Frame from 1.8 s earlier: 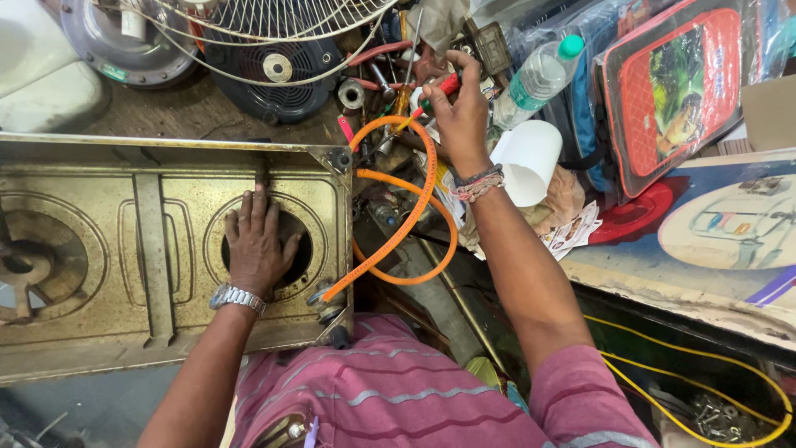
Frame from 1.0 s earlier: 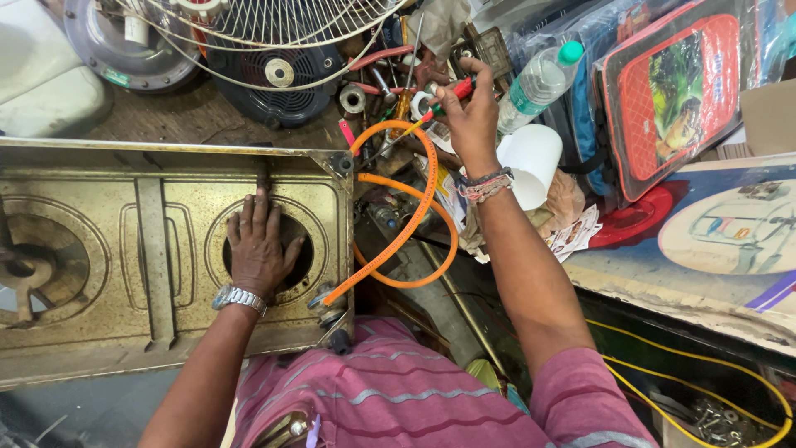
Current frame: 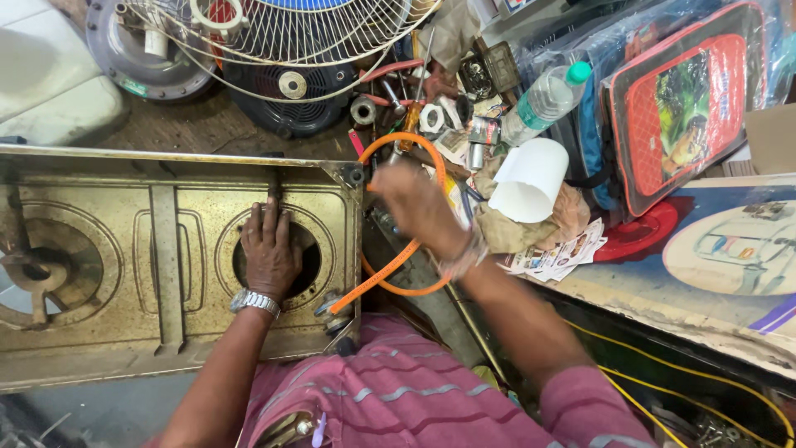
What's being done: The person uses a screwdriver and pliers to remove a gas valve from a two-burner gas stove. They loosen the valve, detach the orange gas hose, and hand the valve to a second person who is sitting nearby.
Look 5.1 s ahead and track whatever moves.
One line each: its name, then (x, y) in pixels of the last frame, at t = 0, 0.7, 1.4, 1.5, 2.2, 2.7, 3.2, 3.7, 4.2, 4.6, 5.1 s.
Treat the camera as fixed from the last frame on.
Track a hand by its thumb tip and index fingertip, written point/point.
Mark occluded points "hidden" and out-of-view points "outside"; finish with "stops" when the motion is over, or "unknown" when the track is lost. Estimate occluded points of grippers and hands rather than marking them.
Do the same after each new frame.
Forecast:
red-handled screwdriver with yellow shaft: (377, 184) (481, 134) (383, 110) stops
orange-handled screwdriver: (414, 109) (414, 109) (423, 96) (424, 95) (489, 75) (414, 99) (410, 98) (391, 89) (430, 98) (476, 92) (451, 79)
right hand: (382, 191)/(375, 180) (463, 137)/(473, 125) (411, 126)/(439, 88) (404, 126)/(432, 86) (489, 91)/(529, 63) (402, 103)/(420, 59) (394, 104)/(410, 61) (394, 44)/(383, 55) (426, 98)/(425, 94) (477, 118)/(478, 105) (427, 113)/(428, 103)

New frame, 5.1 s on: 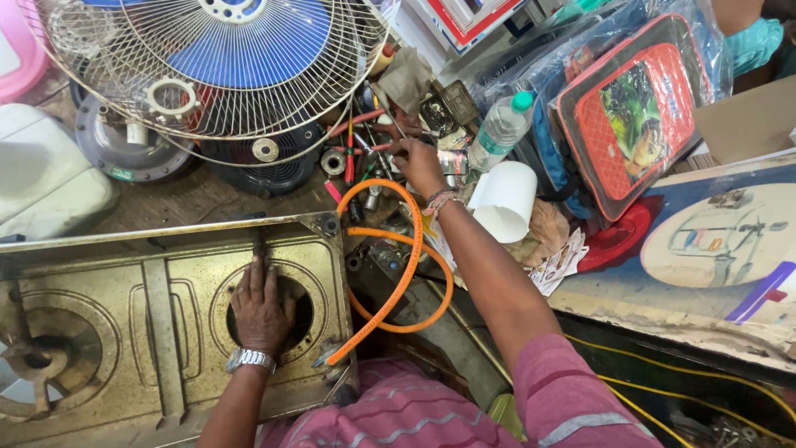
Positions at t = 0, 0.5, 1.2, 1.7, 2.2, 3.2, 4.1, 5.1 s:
orange-handled screwdriver: (400, 133) (409, 166) stops
black-handled screwdriver: hidden hidden hidden hidden hidden hidden (355, 167) (378, 168)
orange gas hose: (414, 255) (414, 255) (435, 277) (425, 293) (449, 279) (431, 353) stops
left hand: (287, 295)/(272, 266) (287, 295)/(273, 265) (291, 297)/(276, 270) (292, 299)/(277, 272) (294, 302)/(280, 275) stops
right hand: (392, 160)/(392, 150) (375, 149)/(373, 140) (373, 197)/(376, 206) (358, 217)/(375, 207) (354, 221)/(368, 213) (374, 229)/(397, 222) (339, 174)/(359, 146) (366, 181)/(389, 127)

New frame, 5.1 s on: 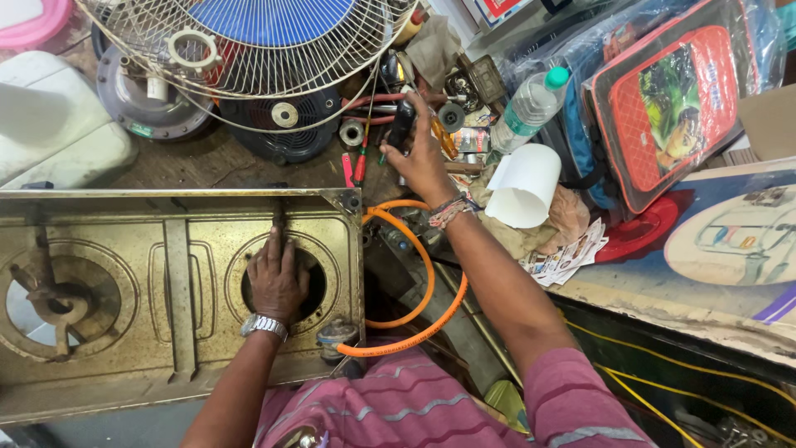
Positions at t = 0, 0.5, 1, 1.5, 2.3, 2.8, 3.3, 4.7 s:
black-handled screwdriver: (397, 133) (385, 138) (374, 133) (374, 137) (385, 126) (385, 126) (372, 144) (363, 129)
right hand: (382, 146)/(412, 89) (379, 156)/(394, 95) (372, 152)/(370, 93) (372, 105)/(367, 121) (373, 105)/(371, 105) (370, 105)/(369, 104) (371, 104)/(364, 111) (362, 91)/(367, 110)

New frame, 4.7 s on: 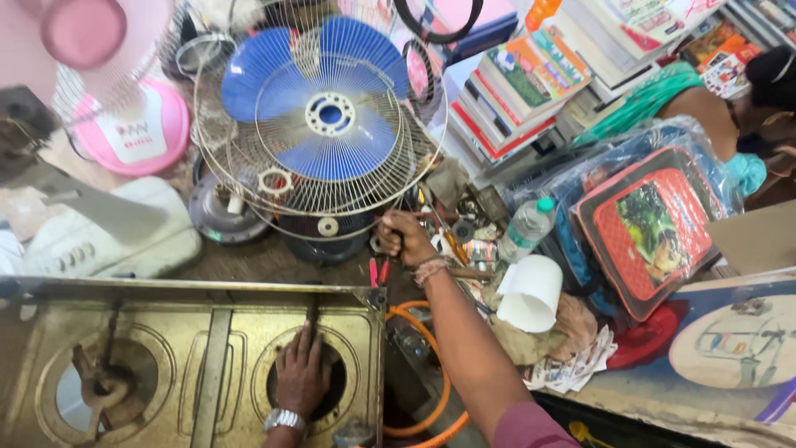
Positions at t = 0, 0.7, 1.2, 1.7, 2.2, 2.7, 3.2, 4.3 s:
black-handled screwdriver: (388, 243) (396, 225) (395, 225) (398, 234) (398, 236) (398, 229) (409, 226) (419, 227)
right hand: (388, 214)/(391, 228) (388, 204)/(385, 206) (388, 200)/(386, 200) (401, 208)/(396, 218) (399, 208)/(393, 215) (388, 205)/(388, 215) (403, 202)/(400, 217) (416, 203)/(413, 217)

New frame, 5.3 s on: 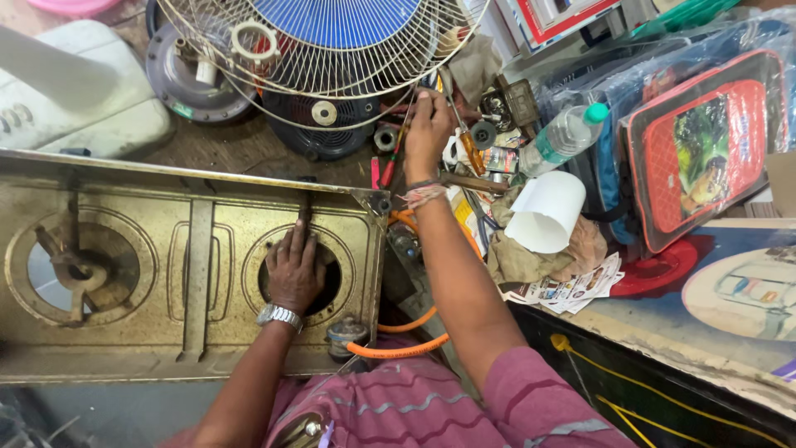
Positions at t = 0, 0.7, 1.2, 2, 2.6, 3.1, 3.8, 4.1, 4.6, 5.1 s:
black-handled screwdriver: (420, 122) (410, 131) (406, 129) (446, 144) (422, 158) stops
orange gas hose: (438, 311) (438, 311) (438, 311) (438, 311) (438, 311) (485, 281) (494, 286) (491, 300) (493, 289) (506, 271)
right hand: (425, 94)/(417, 96) (408, 96)/(406, 110) (402, 97)/(399, 112) (435, 159)/(448, 142) (419, 188)/(419, 181) (395, 216)/(397, 218) (431, 212)/(432, 208) (391, 201)/(391, 198) (389, 216)/(389, 204) (396, 211)/(394, 199)

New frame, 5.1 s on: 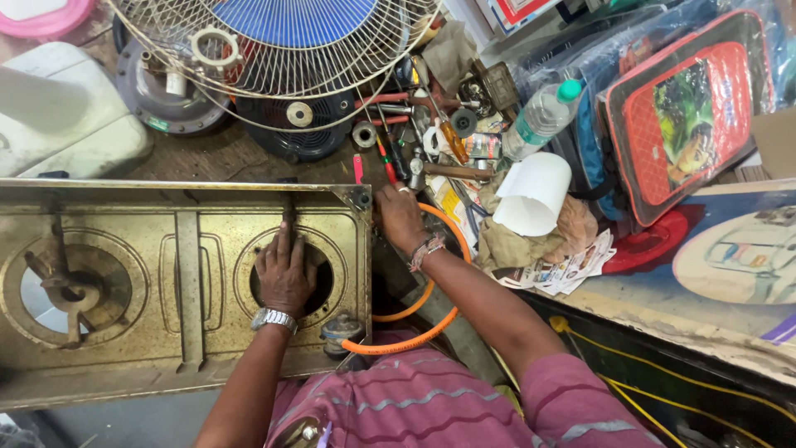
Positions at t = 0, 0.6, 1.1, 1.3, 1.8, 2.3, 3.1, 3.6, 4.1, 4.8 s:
black-handled screwdriver: (394, 153) (391, 159) (461, 177) (462, 219) (419, 212) (411, 190) (395, 179) (385, 168) (352, 147) (323, 150)
orange gas hose: (465, 259) (416, 273) stops
left hand: (309, 260)/(301, 236) (310, 263)/(301, 236) (380, 181)/(381, 174) (386, 180)/(381, 187) (384, 193)/(390, 190) (386, 199)/(386, 193) (376, 194)/(369, 187) (373, 192)/(364, 185) (377, 178)/(371, 176) (382, 179)/(364, 178)
right hand: (383, 210)/(379, 198) (388, 183)/(399, 159) (458, 174)/(475, 159) (456, 212)/(489, 189) (426, 216)/(450, 196) (407, 194)/(446, 178) (397, 183)/(436, 168) (385, 175)/(429, 158) (357, 172)/(395, 142) (351, 173)/(370, 153)

